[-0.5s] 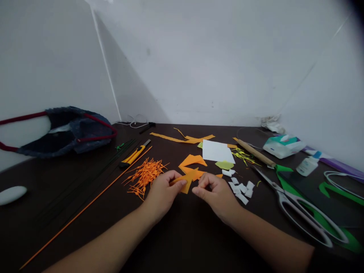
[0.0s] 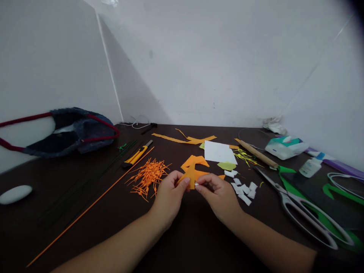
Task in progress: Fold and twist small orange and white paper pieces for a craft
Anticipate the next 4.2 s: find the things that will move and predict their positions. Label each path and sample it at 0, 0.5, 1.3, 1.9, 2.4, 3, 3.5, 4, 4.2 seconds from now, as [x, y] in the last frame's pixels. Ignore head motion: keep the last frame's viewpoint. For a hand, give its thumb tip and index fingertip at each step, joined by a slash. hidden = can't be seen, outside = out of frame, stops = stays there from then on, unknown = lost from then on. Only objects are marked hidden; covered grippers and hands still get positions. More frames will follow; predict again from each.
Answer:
orange crepe paper piece: [189, 177] [191, 178] [191, 177] [189, 182] [192, 185] [191, 186] [193, 188] [195, 190] [195, 190]
left hand: [189, 178]/[189, 186] [195, 186]/[191, 185] [197, 186]/[194, 182] [196, 187]/[197, 188] [195, 188]/[200, 192] [195, 188]/[200, 190] [196, 194]/[202, 199] [202, 202]/[208, 200] [202, 197]/[206, 201]
right hand: [199, 186]/[197, 184] [197, 189]/[199, 186] [199, 190]/[199, 186] [198, 192]/[199, 190] [202, 189]/[198, 186] [201, 189]/[200, 193] [198, 197]/[200, 192] [195, 202]/[193, 184] [196, 202]/[193, 183]

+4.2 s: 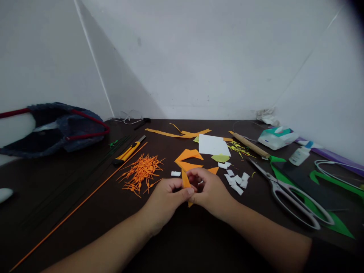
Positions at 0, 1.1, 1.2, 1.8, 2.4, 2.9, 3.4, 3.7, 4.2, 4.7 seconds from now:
orange crepe paper piece: [187, 184] [182, 180] [182, 180] [183, 181] [186, 183] [183, 179] [182, 179] [181, 178] [179, 184] [187, 188]
left hand: [193, 190]/[197, 194] [188, 183]/[191, 188] [188, 183]/[192, 184] [186, 183]/[189, 188] [191, 189]/[194, 188] [187, 182]/[189, 188] [184, 178]/[185, 184] [185, 181]/[192, 182] [173, 168]/[183, 177] [187, 189]/[187, 196]
right hand: [187, 196]/[185, 177] [194, 183]/[188, 184] [194, 184]/[189, 184] [192, 186]/[185, 184] [194, 187]/[194, 189] [188, 190]/[191, 188] [193, 177]/[186, 177] [191, 181]/[185, 177] [193, 185]/[189, 186] [191, 188]/[186, 190]

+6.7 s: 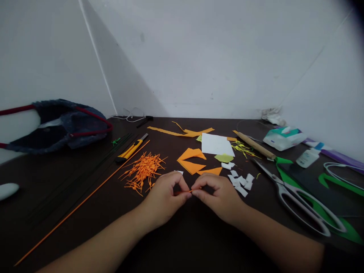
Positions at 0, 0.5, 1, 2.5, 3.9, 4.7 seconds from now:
orange crepe paper piece: [189, 192] [192, 192] [187, 205] [190, 191] [193, 192] [195, 191]
left hand: [190, 193]/[188, 196] [192, 194]/[191, 200] [193, 193]/[192, 200] [189, 193]/[186, 198] [193, 194]/[188, 201] [198, 193]/[193, 201]
right hand: [196, 192]/[194, 194] [198, 192]/[194, 196] [199, 191]/[195, 194] [197, 190]/[195, 194] [193, 187]/[193, 188] [196, 180]/[204, 189]

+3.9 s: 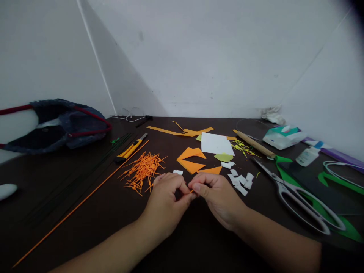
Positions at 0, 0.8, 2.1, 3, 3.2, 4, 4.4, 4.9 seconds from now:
orange crepe paper piece: [192, 192] [195, 191] [198, 196] [198, 190] [200, 191] [202, 191] [199, 189] [199, 190]
left hand: [193, 194]/[188, 201] [198, 193]/[193, 201] [202, 199]/[202, 216] [200, 195]/[203, 206] [201, 196]/[204, 209] [199, 198]/[200, 214] [197, 197]/[202, 211] [197, 197]/[203, 211]
right hand: [193, 187]/[193, 187] [196, 179]/[203, 188] [193, 186]/[207, 194] [199, 180]/[205, 186] [198, 177]/[213, 189] [199, 177]/[214, 189] [200, 179]/[201, 182] [201, 184]/[201, 186]

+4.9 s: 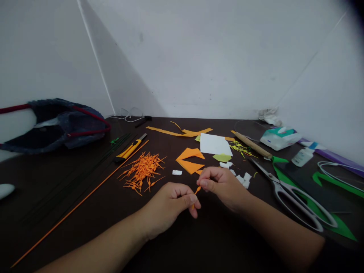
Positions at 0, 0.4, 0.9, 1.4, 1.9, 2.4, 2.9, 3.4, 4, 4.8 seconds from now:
orange crepe paper piece: [198, 189] [202, 191] [199, 188] [202, 190] [199, 190] [198, 186] [192, 184] [188, 189] [184, 182] [170, 170]
left hand: [196, 196]/[202, 209] [198, 198]/[200, 214] [196, 196]/[199, 212] [196, 198]/[196, 213] [191, 196]/[184, 205] [196, 189]/[197, 190] [188, 183]/[189, 193] [183, 190]/[182, 197] [179, 186]/[177, 190] [166, 174]/[163, 180]
right hand: [200, 183]/[201, 185] [200, 177]/[215, 192] [203, 184]/[200, 183] [201, 177]/[213, 194] [199, 178]/[208, 195] [199, 175]/[205, 193] [197, 184]/[196, 183] [192, 186]/[193, 191] [201, 169]/[200, 185] [195, 178]/[191, 177]

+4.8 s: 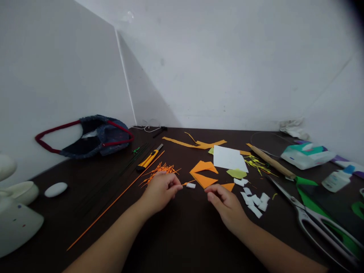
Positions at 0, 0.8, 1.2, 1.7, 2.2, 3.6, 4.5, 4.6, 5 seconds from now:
orange crepe paper piece: [185, 184] [199, 199] [199, 200] [164, 176] hidden hidden hidden hidden hidden
left hand: [182, 187]/[179, 192] [194, 201]/[191, 206] [191, 198]/[192, 206] [164, 177]/[162, 180] [187, 189]/[190, 189] [194, 191]/[193, 189] [189, 189]/[191, 191] [187, 189]/[190, 190] [195, 193]/[194, 193]
right hand: [209, 193]/[205, 192] [204, 200]/[203, 202] [204, 195]/[206, 209] [206, 206]/[201, 208] [204, 213]/[199, 214] [198, 189]/[196, 190] [198, 186]/[198, 189] [199, 185]/[200, 188] [197, 187]/[198, 190]

